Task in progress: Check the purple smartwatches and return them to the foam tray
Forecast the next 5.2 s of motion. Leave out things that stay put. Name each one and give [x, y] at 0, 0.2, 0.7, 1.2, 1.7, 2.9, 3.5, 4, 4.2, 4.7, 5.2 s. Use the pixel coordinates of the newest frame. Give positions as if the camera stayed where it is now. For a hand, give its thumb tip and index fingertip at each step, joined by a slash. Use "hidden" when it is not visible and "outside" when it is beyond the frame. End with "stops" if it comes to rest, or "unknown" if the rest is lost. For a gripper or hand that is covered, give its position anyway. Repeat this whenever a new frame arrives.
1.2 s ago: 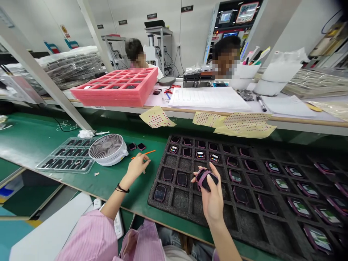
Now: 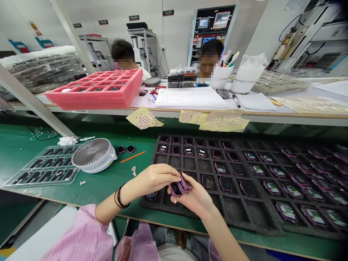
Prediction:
stack of purple smartwatches: [181, 186] [180, 188] [171, 198] [178, 185] [187, 178] [189, 181] [190, 178] [185, 179] [186, 179] [203, 175] [193, 176]
orange stick: [133, 157] [133, 157] [133, 157] [133, 157] [137, 153] [171, 179] [172, 178] [174, 171] [175, 170] [164, 173] [131, 162]
left hand: [175, 181]/[183, 183] [176, 184]/[184, 187] [174, 195]/[175, 183] [138, 153]/[139, 151] [136, 155]/[139, 155] [171, 179]/[170, 187] [175, 179]/[175, 187] [181, 172]/[176, 178] [178, 169]/[174, 176] [164, 177]/[163, 179] [134, 166]/[132, 170]
right hand: [180, 173]/[174, 178] [179, 174]/[172, 179] [172, 184]/[163, 188] [181, 175]/[170, 169] [191, 170]/[184, 168] [192, 173]/[185, 168] [192, 170]/[185, 168] [188, 171]/[184, 167] [189, 173]/[186, 168] [208, 167]/[202, 163] [198, 169]/[192, 165]

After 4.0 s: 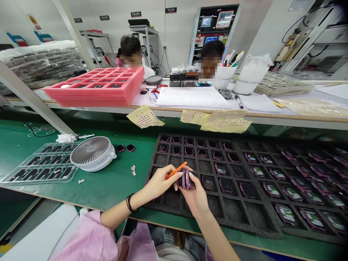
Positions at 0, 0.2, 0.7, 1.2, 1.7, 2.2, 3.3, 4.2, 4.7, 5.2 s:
stack of purple smartwatches: [186, 180] [186, 180] [204, 176] [194, 177] [190, 179] [191, 177] [195, 178] [198, 179] [200, 182] [202, 182]
orange stick: [175, 172] [176, 171] [164, 174] [131, 161] [132, 161] [133, 161] [128, 163] stops
left hand: [181, 173]/[176, 179] [179, 170]/[174, 177] [164, 177]/[163, 180] [134, 165]/[131, 169] [134, 167]/[132, 168] [137, 163]/[137, 163] [189, 169]/[192, 166] [189, 172]/[196, 166] [192, 184]/[198, 172] [195, 195]/[200, 171]
right hand: [189, 172]/[185, 168] [189, 174]/[186, 169] [209, 168]/[203, 164] [199, 170]/[193, 165] [195, 170]/[189, 166] [195, 169]/[190, 165] [199, 174]/[199, 166] [200, 176]/[203, 168] [199, 177]/[204, 169] [200, 174]/[206, 164]

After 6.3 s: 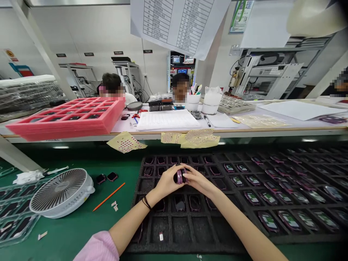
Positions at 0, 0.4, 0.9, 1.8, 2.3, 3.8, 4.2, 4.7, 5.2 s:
stack of purple smartwatches: [180, 176] [182, 181] [186, 175] [190, 176] [190, 176] [190, 175] [189, 175] [190, 174] [191, 177]
purple smartwatch: hidden hidden [174, 174] [162, 171] stops
left hand: [184, 183]/[186, 167] [189, 190]/[189, 172] [184, 181]/[181, 168] [160, 169]/[166, 171] [160, 169]/[165, 174] [159, 168]/[163, 173] stops
right hand: [183, 174]/[180, 164] [182, 177]/[181, 178] [184, 175]/[183, 171] [186, 173]/[187, 172] stops

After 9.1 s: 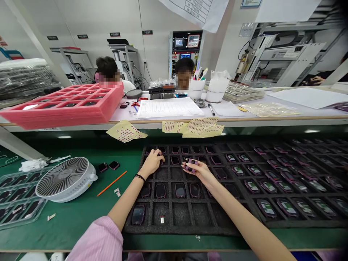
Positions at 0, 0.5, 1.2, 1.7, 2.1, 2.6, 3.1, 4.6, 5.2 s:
stack of purple smartwatches: [190, 166] [188, 166] [180, 171] [174, 175] [182, 171] hidden hidden hidden hidden
purple smartwatch: [162, 161] [161, 160] [153, 163] hidden hidden hidden hidden hidden hidden
left hand: [159, 158]/[164, 162] [159, 158]/[164, 162] [150, 166]/[157, 158] [175, 182]/[178, 167] [178, 178]/[180, 166] [163, 180]/[169, 172] [202, 177]/[206, 174] [208, 171]/[214, 172] [204, 171]/[207, 173]
right hand: [187, 164]/[187, 161] [186, 164]/[184, 161] [175, 166]/[175, 164] [170, 168]/[169, 165] [184, 162]/[182, 168] [184, 171]/[182, 165] [184, 204]/[180, 184] [218, 188]/[213, 177] [205, 186]/[206, 174]

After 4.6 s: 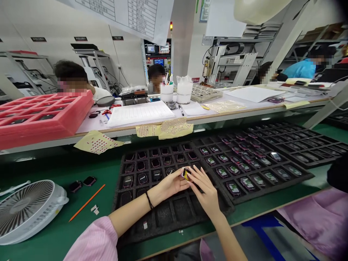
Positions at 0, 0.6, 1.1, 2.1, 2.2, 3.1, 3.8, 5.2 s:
purple smartwatch: [185, 174] [179, 174] [183, 175] [198, 164] [199, 165] [157, 194] [154, 189] [152, 196]
left hand: [183, 168]/[189, 169] [179, 169]/[182, 171] [183, 172]/[185, 173] [200, 171]/[200, 163] [202, 171]/[201, 161] [88, 215]/[91, 211] [131, 187]/[134, 183] [143, 191]/[146, 200]
right hand: [191, 182]/[186, 173] [180, 183]/[178, 172] [188, 180]/[184, 170] [225, 188]/[219, 179] [227, 184]/[222, 176] [155, 188]/[154, 181] [156, 183]/[154, 174] [154, 196]/[156, 179]

